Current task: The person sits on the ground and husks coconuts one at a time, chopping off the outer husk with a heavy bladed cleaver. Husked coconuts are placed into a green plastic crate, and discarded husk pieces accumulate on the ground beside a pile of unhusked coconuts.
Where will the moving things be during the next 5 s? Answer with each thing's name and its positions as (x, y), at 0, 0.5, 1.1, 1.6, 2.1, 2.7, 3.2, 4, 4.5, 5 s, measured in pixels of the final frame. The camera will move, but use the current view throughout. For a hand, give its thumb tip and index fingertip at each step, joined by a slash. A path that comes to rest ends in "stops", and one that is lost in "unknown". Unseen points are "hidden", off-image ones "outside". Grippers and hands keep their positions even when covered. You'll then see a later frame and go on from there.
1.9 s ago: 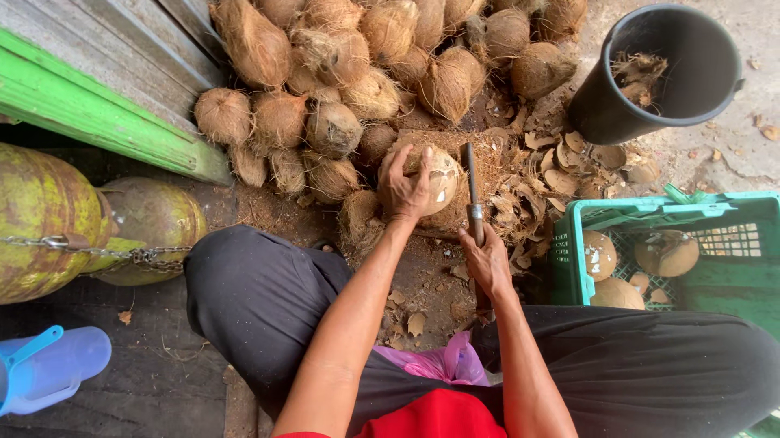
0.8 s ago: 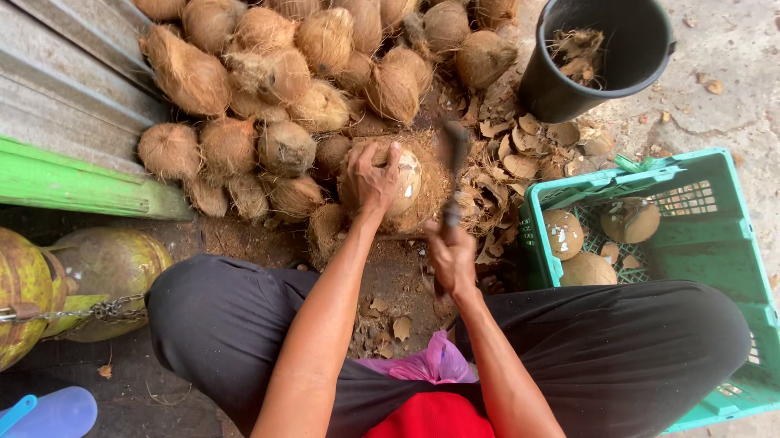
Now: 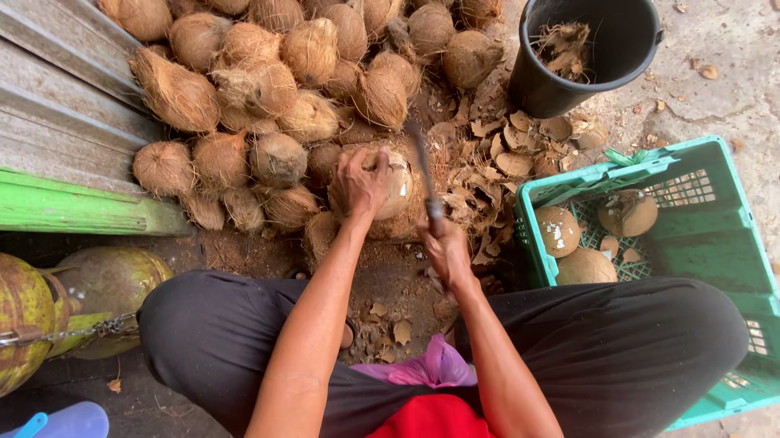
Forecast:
heavy cleaver with wooden handle: (433, 204) (452, 196) (423, 208) (417, 219) (417, 211) (406, 223) (456, 197) (450, 204) (455, 205) (426, 208)
pale, partly shelled coconut: (378, 184) (377, 186) (356, 196) (351, 201) (350, 195) (348, 198) (356, 197) (370, 188) stops
left hand: (379, 155)/(368, 158) (410, 173)/(368, 149) (353, 164)/(339, 173) (357, 176)/(326, 161) (347, 176)/(331, 162) (363, 186)/(309, 175) (342, 166)/(335, 159) (368, 155)/(368, 162) (376, 156)/(375, 161) (376, 151)/(372, 154)
right hand: (420, 218)/(431, 240) (428, 217)/(437, 236) (409, 231)/(428, 252) (406, 242)/(413, 254) (402, 236)/(406, 248) (400, 245)/(404, 251) (437, 223)/(446, 240) (422, 225)/(436, 250) (422, 223)/(430, 246) (421, 228)/(425, 244)

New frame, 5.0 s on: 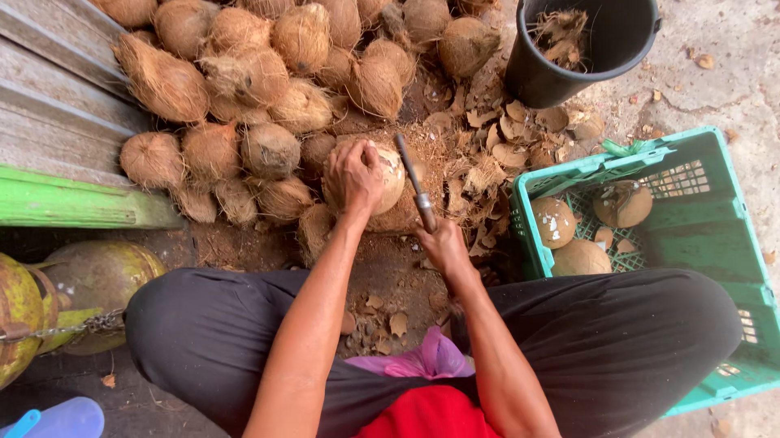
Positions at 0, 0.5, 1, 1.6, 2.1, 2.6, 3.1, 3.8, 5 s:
heavy cleaver with wooden handle: (422, 201) (421, 198) (418, 203) (430, 197) (412, 209) (417, 199) (417, 203) (401, 215) (401, 216)
pale, partly shelled coconut: (370, 176) (349, 185) (350, 185) (354, 186) (355, 185) (353, 185) (345, 193) (344, 188) (342, 183)
left hand: (371, 143)/(367, 146) (332, 155)/(339, 155) (335, 154)/(339, 158) (344, 158)/(342, 152) (346, 158)/(340, 150) (341, 161)/(335, 151) (355, 182)/(315, 160) (339, 171)/(330, 153) (358, 182)/(315, 164)
right hand: (417, 221)/(421, 237) (405, 220)/(417, 241) (398, 222)/(410, 242) (405, 219)/(417, 241) (400, 226)/(415, 241) (399, 224)/(411, 245) (402, 227)/(407, 240) (398, 239)/(397, 249) (388, 239)/(402, 253)

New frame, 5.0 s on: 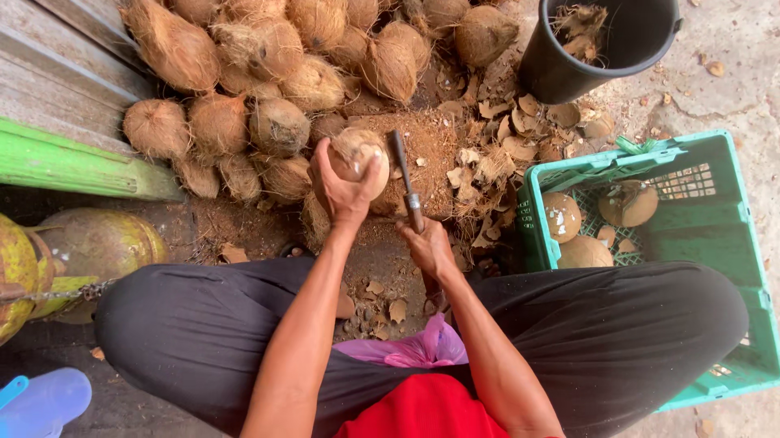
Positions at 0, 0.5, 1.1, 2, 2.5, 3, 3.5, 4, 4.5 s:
heavy cleaver with wooden handle: (412, 201) (421, 200) (437, 185) (442, 196) (447, 191) (444, 193) (456, 190) (450, 192) (434, 196)
pale, partly shelled coconut: (357, 163) (371, 169) (368, 165) (382, 166) stops
left hand: (375, 162)/(331, 142) (378, 156)/(341, 141) (371, 147)/(353, 135) (383, 131)/(373, 137) (380, 132)/(373, 141) stops
right hand: (398, 223)/(411, 239) (415, 222)/(417, 236) (420, 210)/(435, 230) stops

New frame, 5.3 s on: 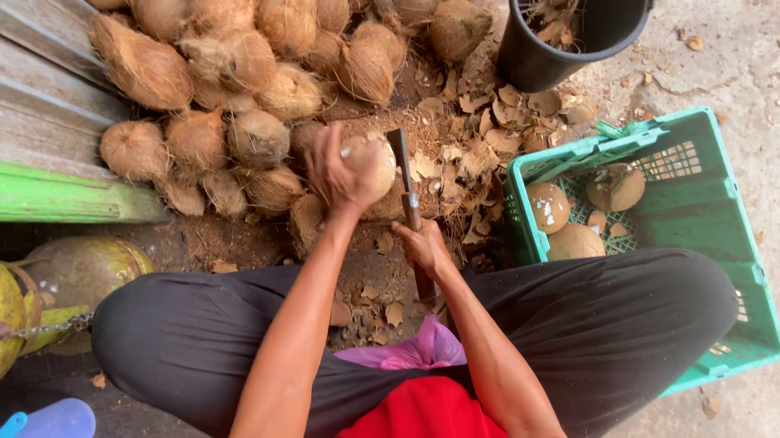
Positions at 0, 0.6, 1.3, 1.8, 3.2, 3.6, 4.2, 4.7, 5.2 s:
heavy cleaver with wooden handle: (409, 201) (418, 198) (431, 196) (444, 203) (431, 192) (443, 178) (415, 191) (421, 190) (424, 185)
pale, partly shelled coconut: (363, 168) (365, 168) (365, 165) (359, 160) (365, 162) (356, 169) (363, 166) (363, 171) (550, 174)
left hand: (374, 150)/(342, 133) (360, 136)/(344, 136) (366, 135)/(357, 124) (356, 126)/(344, 126) (375, 142)/(338, 124) (373, 150)/(347, 128) (377, 142)/(356, 132) (390, 174)/(347, 132) (567, 208)/(556, 144)
right hand: (395, 225)/(406, 238) (411, 215)/(421, 233) (418, 222)/(434, 230) (437, 221)/(447, 237) (421, 220)/(436, 233) (424, 200)/(436, 220) (406, 212)/(412, 227) (407, 209)/(421, 226) (405, 209)/(414, 221)

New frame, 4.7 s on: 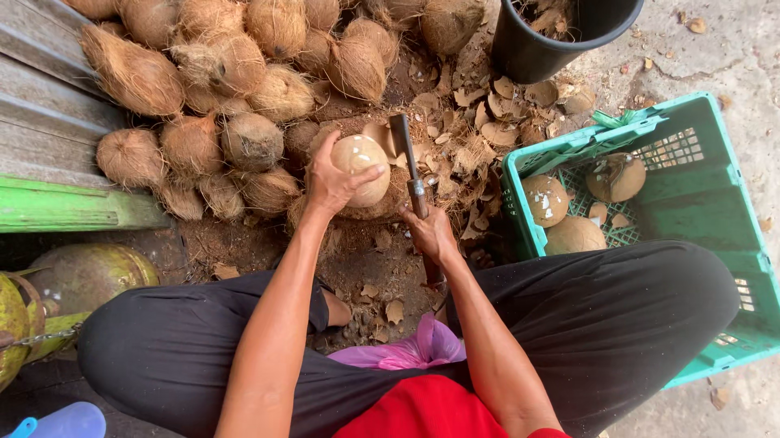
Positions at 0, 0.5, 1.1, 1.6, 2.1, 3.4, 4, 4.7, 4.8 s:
heavy cleaver with wooden handle: (416, 187) (419, 182) (414, 168) (382, 194) (445, 163) (476, 163) (403, 195) (429, 174) (399, 199)
pale, partly shelled coconut: (357, 170) (545, 168) (563, 241) stops
brown fibrous coconut: (300, 215) (300, 215) (300, 215) (306, 213) (304, 220) (345, 159) (340, 159) (345, 157) (344, 164)
left hand: (382, 173)/(338, 132) (561, 202)/(548, 138) (461, 152)/(448, 135) (304, 200)/(278, 221) (315, 203)/(284, 226) (361, 200)/(323, 109) (356, 204)/(327, 118) stops
right hand: (402, 207)/(416, 224) (400, 207)/(410, 219) (396, 200)/(407, 213) (379, 220)/(389, 231) (423, 188)/(432, 201) (443, 191)/(449, 198) (396, 210)/(400, 223) (402, 196)/(414, 216) (389, 208)/(404, 224)

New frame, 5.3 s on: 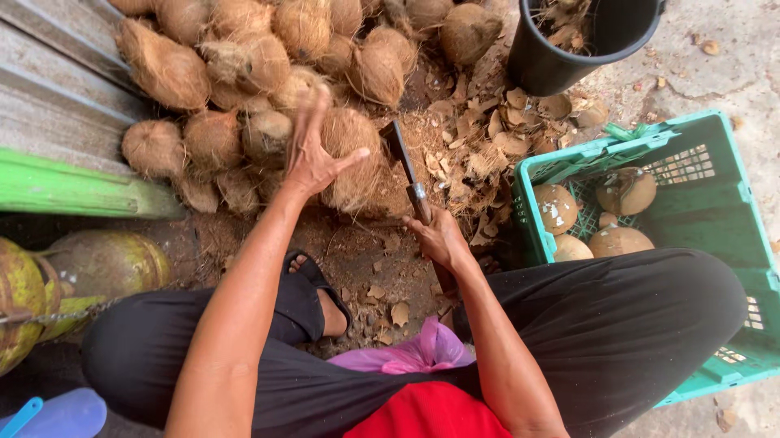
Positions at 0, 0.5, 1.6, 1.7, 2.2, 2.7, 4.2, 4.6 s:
heavy cleaver with wooden handle: (416, 192) (435, 177) (479, 185) (431, 201) (431, 203) (508, 152) (505, 138) (419, 183)
brown fibrous coconut: (347, 152) (361, 160) (380, 160) (378, 157) (378, 164) (377, 144) (369, 151) (366, 154)
left hand: (369, 154)/(318, 90) (371, 144)/(329, 113) (368, 140)/(341, 125) (372, 141)/(345, 124) (383, 137)/(348, 120) (364, 114)/(356, 114) (359, 119)/(353, 113) (370, 146)/(349, 116)
right hand: (404, 218)/(416, 228) (418, 201)/(424, 212) (434, 198)/(437, 209) (415, 209)/(420, 227) (409, 226)/(411, 233) (453, 179)/(455, 203) (453, 169)/(458, 190) (407, 208)/(416, 213)

